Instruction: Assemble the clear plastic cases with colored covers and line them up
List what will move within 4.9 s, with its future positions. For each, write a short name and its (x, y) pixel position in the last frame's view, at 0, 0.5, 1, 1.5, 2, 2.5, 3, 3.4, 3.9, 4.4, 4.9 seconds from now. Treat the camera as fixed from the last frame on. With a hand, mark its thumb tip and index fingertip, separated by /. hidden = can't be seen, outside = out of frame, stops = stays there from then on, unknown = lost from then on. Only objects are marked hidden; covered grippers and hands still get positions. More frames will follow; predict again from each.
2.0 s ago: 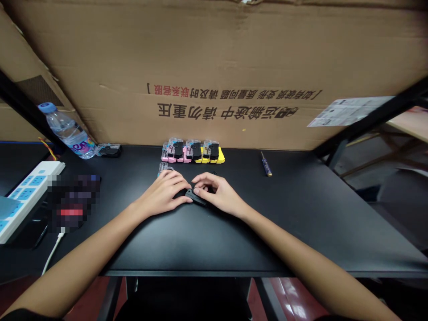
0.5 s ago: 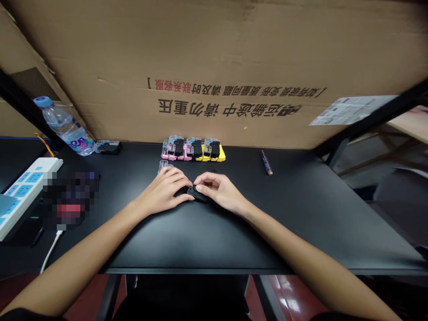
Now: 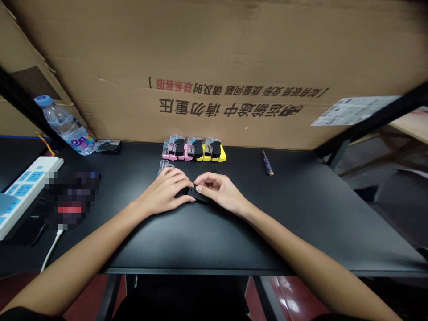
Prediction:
black plastic cover: (197, 194) (197, 191) (195, 184) (191, 188) (189, 194) (190, 196) (190, 194) (187, 187) stops
small black plastic piece: hidden hidden hidden hidden (220, 174) (214, 187) (201, 191) (196, 190) stops
left hand: (195, 200)/(194, 190) (192, 196)/(190, 186) (190, 188)/(187, 186) (192, 195)/(191, 183) (194, 204)/(196, 188) (194, 211)/(183, 199) (193, 208)/(197, 179) (190, 199)/(194, 176) (192, 197)/(195, 175) stops
right hand: (195, 189)/(195, 185) (202, 177)/(198, 177) (200, 187)/(195, 178) (198, 177)/(192, 174) (216, 174)/(212, 170) (211, 184)/(211, 191) (200, 188)/(202, 194) (196, 189)/(194, 187) stops

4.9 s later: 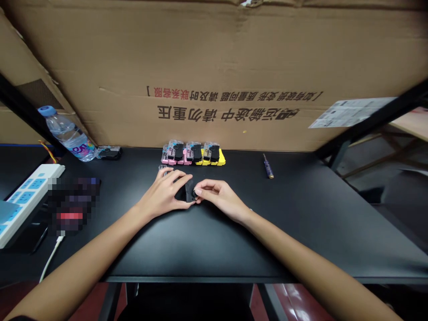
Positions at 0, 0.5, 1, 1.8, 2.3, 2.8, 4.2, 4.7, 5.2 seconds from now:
black plastic cover: (189, 192) (189, 192) (189, 191) (189, 191) (189, 193) (190, 193) (197, 187) (196, 188) (193, 187)
clear plastic case: (164, 169) (164, 169) (164, 169) (164, 169) (164, 169) (164, 169) (164, 169) (162, 180) (169, 182)
left hand: (190, 199)/(195, 178) (191, 199)/(195, 178) (191, 200)/(195, 177) (192, 201)/(193, 177) (191, 200)/(194, 178) (192, 201)/(195, 180) (161, 162)/(162, 158) (172, 190)/(165, 167) (179, 192)/(171, 168)
right hand: (194, 191)/(195, 192) (193, 190)/(198, 188) (193, 190)/(197, 189) (193, 191)/(192, 190) (193, 190)/(195, 192) (192, 191)/(197, 186) (199, 185)/(197, 185) (208, 190)/(192, 183) (201, 192)/(194, 183)

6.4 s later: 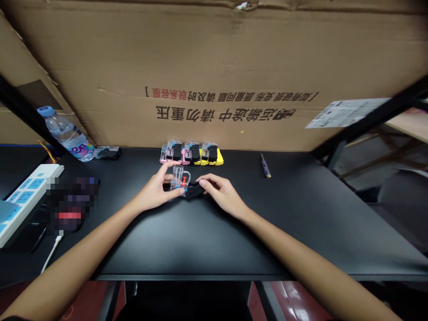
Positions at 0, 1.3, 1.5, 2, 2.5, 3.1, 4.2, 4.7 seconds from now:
black plastic cover: (195, 190) (195, 187) (195, 187) (195, 188) (195, 187) (197, 183) (198, 175) (198, 174)
clear plastic case: (180, 180) (181, 182) (182, 182) (182, 183) (183, 183) (185, 183) (191, 168) (186, 168)
left hand: (184, 191)/(181, 165) (184, 188)/(182, 167) (184, 189)/(182, 168) (185, 189)/(183, 167) (186, 190)/(184, 169) (182, 178)/(183, 169) (187, 186)/(187, 184) (185, 182)/(174, 181)
right hand: (199, 181)/(196, 184) (200, 179)/(197, 183) (199, 179)/(197, 183) (199, 179)/(197, 183) (199, 179)/(196, 183) (199, 179)/(198, 179) (197, 184)/(205, 183) (196, 183)/(206, 180)

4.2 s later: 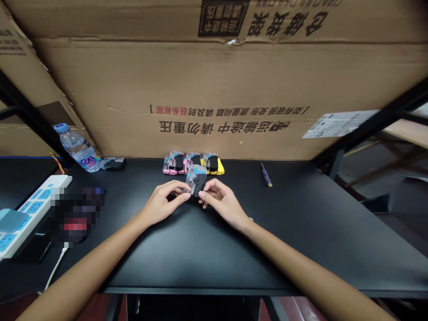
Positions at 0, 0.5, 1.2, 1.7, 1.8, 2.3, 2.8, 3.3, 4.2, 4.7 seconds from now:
black plastic cover: (199, 185) (200, 184) (202, 180) (202, 181) (198, 185) (196, 195) (210, 162) (193, 152) stops
clear plastic case: (193, 178) (188, 179) (187, 176) (187, 178) (190, 179) (187, 193) (196, 161) (185, 154) stops
left hand: (189, 196)/(189, 194) (187, 193)/(176, 192) (180, 182)/(171, 186) (182, 186)/(173, 188) (188, 194)/(180, 196) (185, 186)/(173, 187) (180, 181)/(177, 186) (167, 178)/(166, 181) (169, 182)/(167, 164) (165, 180)/(162, 167)
right hand: (199, 194)/(206, 193) (198, 194)/(207, 190) (208, 183)/(217, 189) (206, 185)/(215, 186) (198, 191)/(209, 191) (196, 195)/(197, 188) (204, 169)/(202, 156) (219, 158)/(219, 150) (212, 176)/(214, 160) (214, 177)/(214, 162)

